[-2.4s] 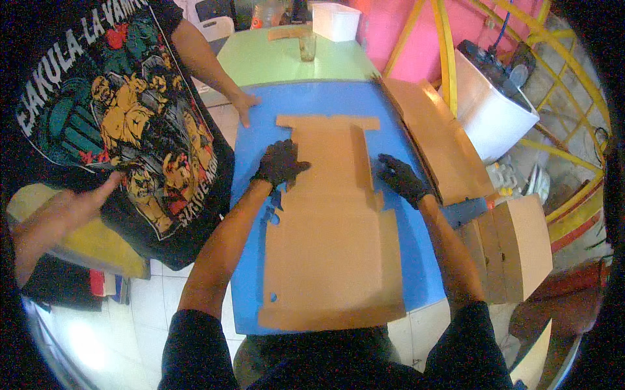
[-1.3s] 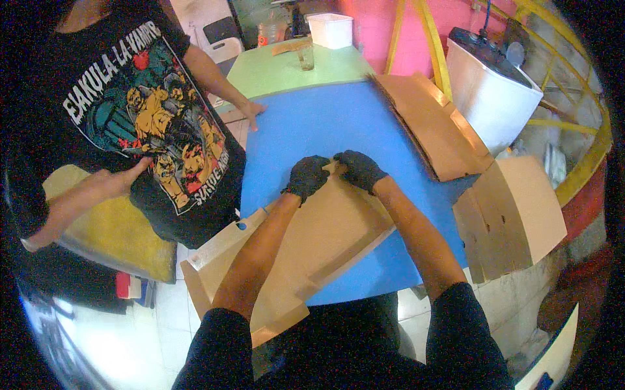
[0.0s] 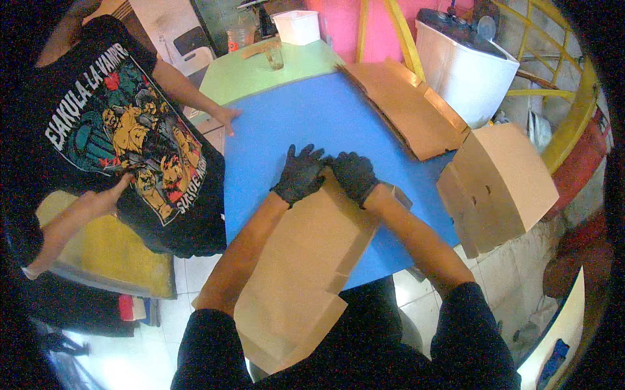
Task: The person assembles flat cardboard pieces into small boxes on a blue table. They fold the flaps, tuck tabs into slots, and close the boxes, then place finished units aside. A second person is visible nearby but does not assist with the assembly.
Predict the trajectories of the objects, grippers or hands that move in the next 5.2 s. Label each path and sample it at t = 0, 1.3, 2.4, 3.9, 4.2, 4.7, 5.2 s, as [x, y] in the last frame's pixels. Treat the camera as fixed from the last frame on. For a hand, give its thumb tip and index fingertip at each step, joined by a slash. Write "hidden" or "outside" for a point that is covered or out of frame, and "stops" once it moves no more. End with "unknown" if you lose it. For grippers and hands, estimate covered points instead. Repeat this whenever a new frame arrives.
brown cardboard pizza box blank: [298, 258] [291, 263] [289, 269] [284, 248] [280, 262] [269, 231] [310, 207]
left hand: [318, 170]/[321, 153] [302, 188]/[312, 172] [300, 181]/[296, 164] [276, 138]/[271, 132] [265, 142]/[270, 140] [262, 95]/[244, 97] [203, 124]/[199, 108]
right hand: [340, 176]/[337, 165] [353, 201]/[350, 187] [371, 230]/[382, 202] [391, 188]/[375, 173] [379, 189]/[370, 171] [350, 136]/[356, 116] [392, 87]/[404, 71]

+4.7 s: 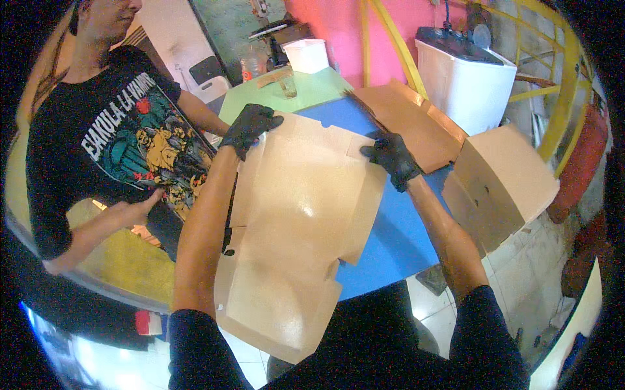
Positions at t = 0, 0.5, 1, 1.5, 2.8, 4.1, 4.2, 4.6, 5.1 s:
brown cardboard pizza box blank: [291, 244] [327, 221] [331, 231] [334, 238] [334, 237] [343, 200] [340, 204] [341, 203] [356, 210]
left hand: [280, 122]/[264, 125] [230, 148]/[225, 134] [279, 270]/[282, 267] [306, 275]/[301, 281] [311, 304]/[307, 303] [320, 276]/[320, 282] [318, 276]/[319, 282] [333, 292]/[328, 286] [324, 311]/[323, 306]
right hand: [359, 155]/[364, 137] [394, 108]/[404, 92] [408, 257]/[406, 255] [391, 246]/[387, 243] [388, 255]/[397, 262] [422, 243]/[418, 233] [422, 263]/[418, 261] [415, 258]/[415, 260] [420, 257]/[421, 255]

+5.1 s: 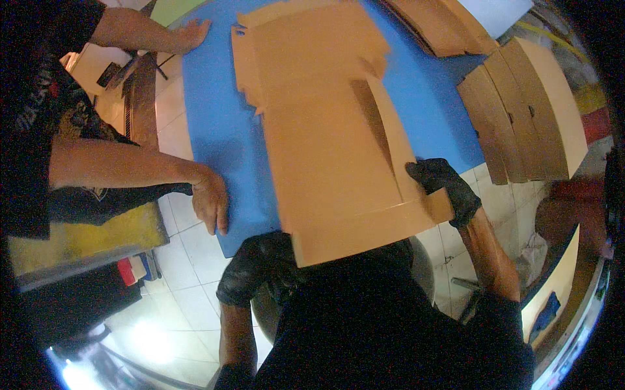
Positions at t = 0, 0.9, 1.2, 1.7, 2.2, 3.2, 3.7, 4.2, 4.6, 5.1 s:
brown cardboard pizza box blank: [320, 112] [323, 105] [395, 159] [527, 180] [395, 119] [374, 156] [386, 162] [371, 159] [370, 149] [362, 128]
left hand: [288, 249]/[286, 239] [319, 219]/[313, 209] [333, 227]/[328, 206] unknown
right hand: [408, 180]/[408, 174] [449, 173]/[419, 162] [492, 240]/[506, 224] unknown

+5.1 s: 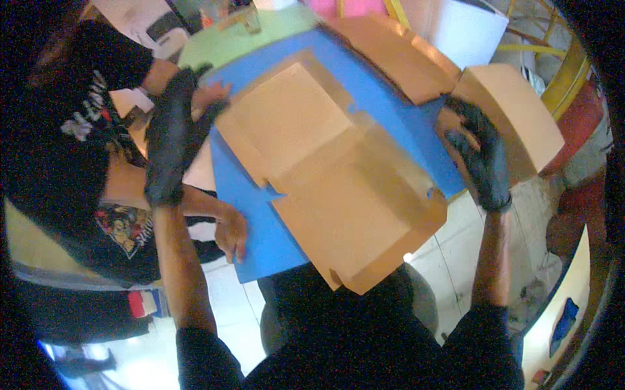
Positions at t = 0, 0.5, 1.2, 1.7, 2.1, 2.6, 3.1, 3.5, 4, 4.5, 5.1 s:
brown cardboard pizza box blank: [327, 171] [316, 152] [287, 132] [292, 129] [334, 109] [341, 150] [363, 181] [300, 234] [296, 243] [303, 238] [306, 233]
left hand: [219, 115]/[206, 81] [320, 225]/[322, 219] [355, 178]/[357, 168] [358, 166]/[356, 144] [315, 186]/[307, 163] [331, 257]/[339, 234] [356, 314]/[369, 296] [308, 329]/[321, 313] [388, 163]/[388, 155] [390, 173]/[398, 158] [388, 167]/[382, 164]
right hand: [453, 134]/[453, 109] [383, 252]/[388, 226] [385, 170]/[388, 153] [397, 149]/[398, 130] [428, 66]/[420, 39] [421, 49]/[407, 36] [454, 85]/[448, 80] [403, 159]/[394, 148] [401, 173]/[399, 155] [391, 180]/[396, 166] [395, 174]/[398, 169]

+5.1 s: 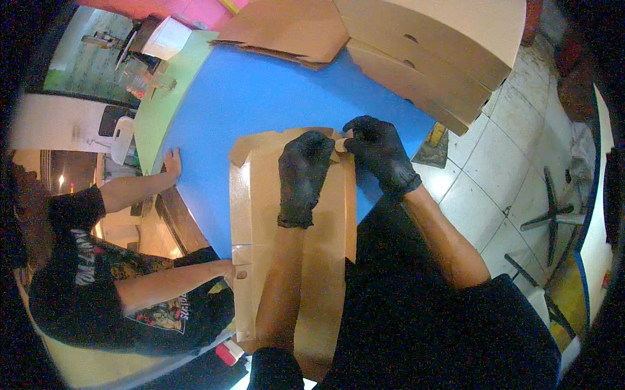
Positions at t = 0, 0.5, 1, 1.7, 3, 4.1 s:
brown cardboard pizza box blank: [293, 249] [292, 250] [292, 245] [292, 249] [326, 175] [231, 166]
left hand: [331, 143]/[326, 141] [330, 145]/[333, 144] [342, 150]/[338, 133] [346, 148]/[345, 138] [372, 277]/[388, 270] [287, 223]/[282, 228]
right hand: [345, 144]/[347, 135] [347, 140]/[347, 129] [345, 134]/[344, 125] [353, 135]/[357, 117] [510, 143]/[500, 118] [296, 178]/[302, 169]

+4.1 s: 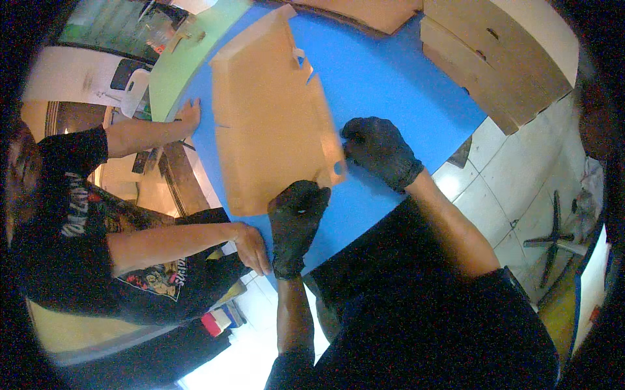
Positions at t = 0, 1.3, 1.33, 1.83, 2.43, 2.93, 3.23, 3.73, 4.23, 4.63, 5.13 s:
brown cardboard pizza box blank: [271, 117] [267, 117] [267, 117] [263, 116] [255, 112] [254, 114] [250, 106] [283, 132] [298, 133] [316, 119] [318, 114]
left hand: [326, 190]/[318, 195] [316, 167]/[310, 174] [316, 167]/[310, 174] [319, 170]/[317, 164] [314, 162]/[307, 162] [241, 215]/[242, 200] [219, 198]/[220, 185] [340, 181]/[340, 168] [359, 174]/[361, 164] [410, 137]/[413, 126] [427, 127]/[417, 123]
right hand: [341, 143]/[347, 136] [330, 163]/[328, 144] [330, 162]/[328, 143] [329, 158]/[331, 138] [336, 151]/[334, 136] [360, 53]/[346, 33] [325, 53]/[325, 47] [385, 180]/[373, 162] [415, 157]/[406, 136] [415, 154]/[433, 119] [425, 149]/[437, 130]

